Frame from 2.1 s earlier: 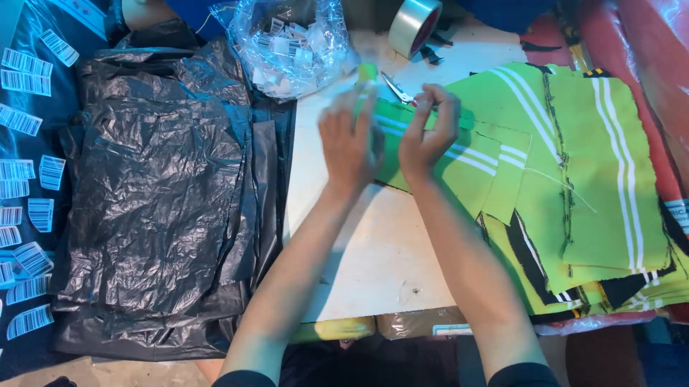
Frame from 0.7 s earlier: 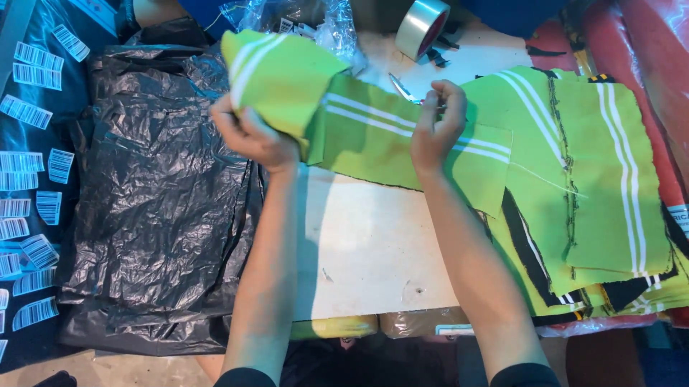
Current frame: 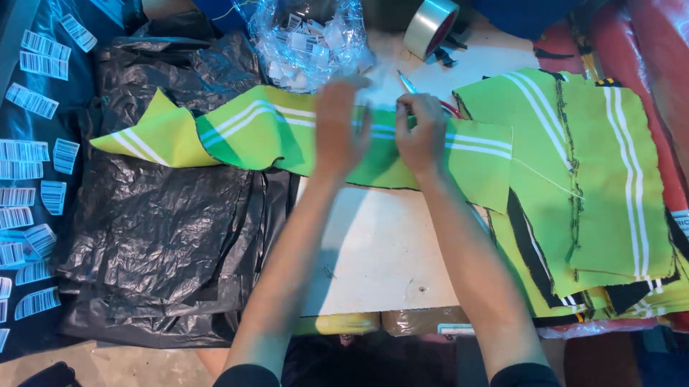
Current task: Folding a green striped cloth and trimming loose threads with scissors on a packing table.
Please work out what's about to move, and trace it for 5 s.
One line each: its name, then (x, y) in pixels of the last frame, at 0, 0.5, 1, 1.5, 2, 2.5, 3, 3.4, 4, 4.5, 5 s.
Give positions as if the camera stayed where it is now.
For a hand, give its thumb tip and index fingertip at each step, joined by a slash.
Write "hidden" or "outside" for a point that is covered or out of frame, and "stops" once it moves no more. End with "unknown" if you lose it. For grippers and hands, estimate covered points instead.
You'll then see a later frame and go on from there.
red-handled scissors: (417, 95) (417, 95) (417, 95) (417, 95) (417, 95) (449, 95) (508, 89) (515, 99) stops
left hand: (367, 103)/(371, 81) (389, 136)/(377, 107) (421, 159)/(416, 125) (392, 140)/(402, 118) (391, 135)/(387, 100) (385, 128)/(382, 97) (401, 130)/(400, 100) (372, 123)/(381, 108) (381, 128)/(375, 128) (377, 113)/(365, 129) (381, 134)/(373, 131)
right hand: (400, 103)/(397, 104) (483, 88)/(481, 87) (469, 116)/(475, 113) (415, 102)/(417, 95) (437, 117)/(432, 104) (449, 108)/(454, 92) (507, 104)/(514, 81) (392, 126)/(396, 100) (390, 126)/(395, 103) (390, 125)/(394, 102) (398, 120)/(402, 97)

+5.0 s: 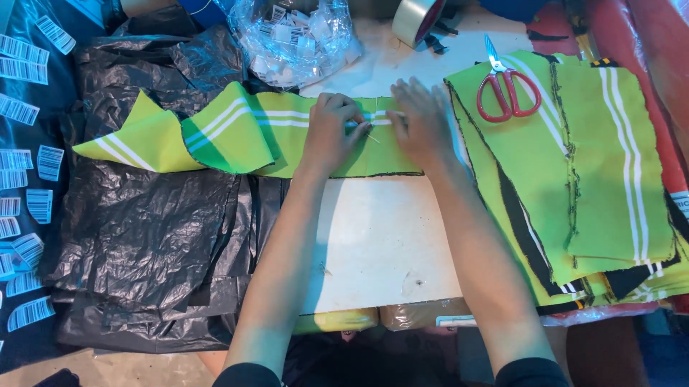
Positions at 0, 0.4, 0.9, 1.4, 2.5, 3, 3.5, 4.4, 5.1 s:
red-handled scissors: (504, 84) (498, 76) (456, 91) (420, 134) (410, 127) (458, 101) (473, 140) stops
left hand: (370, 126)/(361, 124) (372, 118)/(364, 112) (365, 113)/(368, 111) (350, 100)/(351, 84) (354, 94)/(351, 80) (355, 97)/(352, 82) (381, 114)/(381, 95) (365, 125)/(373, 105) (379, 126)/(373, 119)
right hand: (386, 112)/(389, 87) (498, 89)/(498, 79) (453, 80)/(460, 69) (414, 142)/(412, 119) (417, 134)/(406, 121) (458, 111)/(465, 100) (376, 131)/(377, 119) (408, 87)/(411, 65) (384, 104)/(387, 81)

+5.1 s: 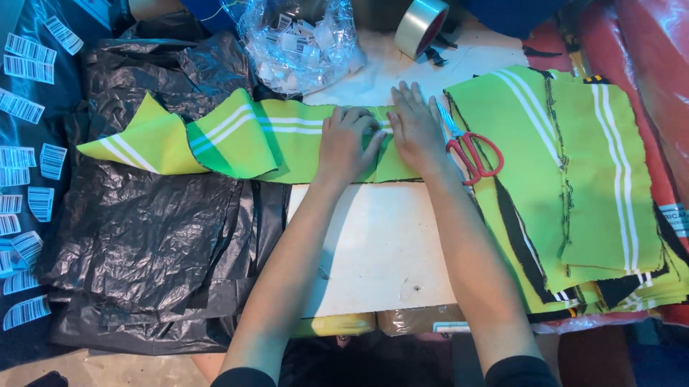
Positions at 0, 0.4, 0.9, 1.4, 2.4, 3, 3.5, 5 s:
long green cloth strip with white stripes: (281, 139) (282, 138) (282, 138) (282, 138) (282, 137) (279, 137) (274, 139) (267, 138)
left hand: (382, 135)/(376, 128) (385, 137)/(382, 132) (388, 132)/(383, 116) (387, 141)/(384, 131) (390, 146)/(389, 128) (391, 160)/(389, 134) (385, 164)/(381, 144) (354, 116)/(348, 86)
right hand: (387, 114)/(390, 91) (436, 94)/(430, 78) (403, 116)/(402, 102) (420, 107)/(431, 85) (417, 122)/(434, 108) (406, 123)/(409, 119) (387, 112)/(387, 109) (373, 113)/(364, 97)

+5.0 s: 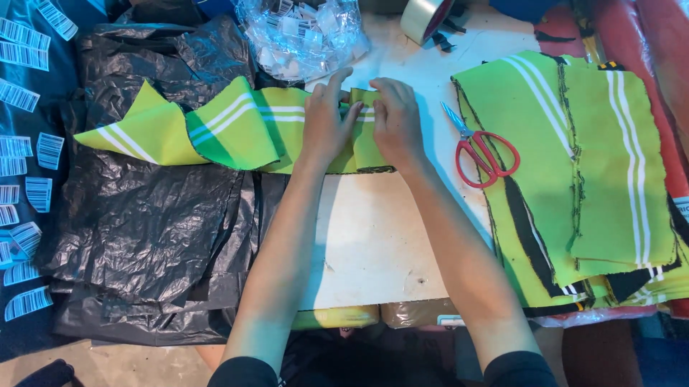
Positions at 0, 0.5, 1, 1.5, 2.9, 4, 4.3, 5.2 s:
left hand: (359, 104)/(352, 72) (360, 98)/(350, 67) (355, 103)/(354, 70) (398, 181)/(390, 105) (394, 179)/(394, 119) (387, 169)/(398, 130) (400, 175)/(399, 137) (395, 159)/(399, 153)
right hand: (379, 100)/(370, 84) (395, 98)/(391, 81) (380, 103)/(390, 91) (400, 95)/(401, 85) (401, 96)/(401, 88) (399, 98)/(400, 90) stops

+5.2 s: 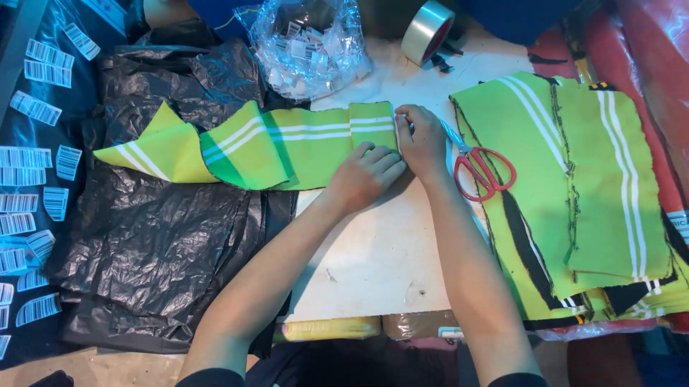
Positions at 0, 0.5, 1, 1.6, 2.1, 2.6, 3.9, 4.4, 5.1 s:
left hand: (396, 174)/(400, 168) (392, 174)/(396, 162) (400, 166)/(398, 165) (399, 175)/(396, 172) (373, 145)/(368, 137) (361, 140)/(361, 117) (353, 122)/(342, 100) (354, 127)/(350, 118) (358, 161)/(354, 126)
right hand: (399, 113)/(395, 110) (399, 114)/(395, 110) (400, 111)/(396, 108) (399, 112)/(396, 108) (382, 126)/(382, 117) (369, 123)/(366, 102) (383, 117)/(388, 108) (386, 124)/(393, 110) (384, 130)/(395, 148)

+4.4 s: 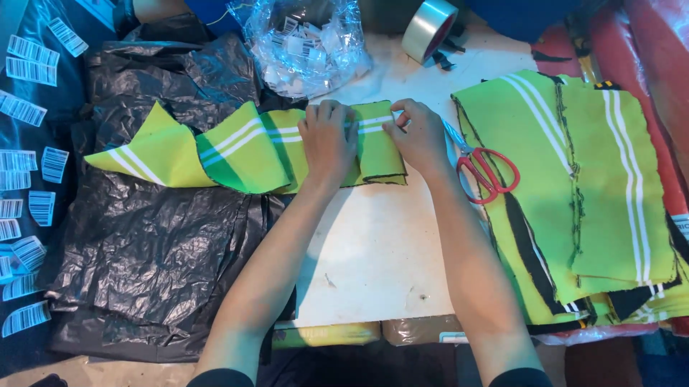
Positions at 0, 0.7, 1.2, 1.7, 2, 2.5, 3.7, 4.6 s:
long green cloth strip with white stripes: (273, 147) (268, 148) (269, 149) (301, 150) (299, 150) (285, 150) stops
left hand: (353, 127)/(349, 117) (357, 163)/(353, 126) (360, 179)/(356, 124) (417, 180)/(407, 129) (416, 179)/(405, 140) (362, 125)/(369, 115) (340, 113)/(345, 94) (367, 134)/(370, 114)
right hand: (386, 124)/(393, 109) (384, 130)/(395, 149) (388, 131)/(394, 136) (430, 124)/(436, 128) (418, 121)/(420, 124) (389, 120)/(390, 134) (358, 120)/(378, 81) (391, 129)/(408, 140)

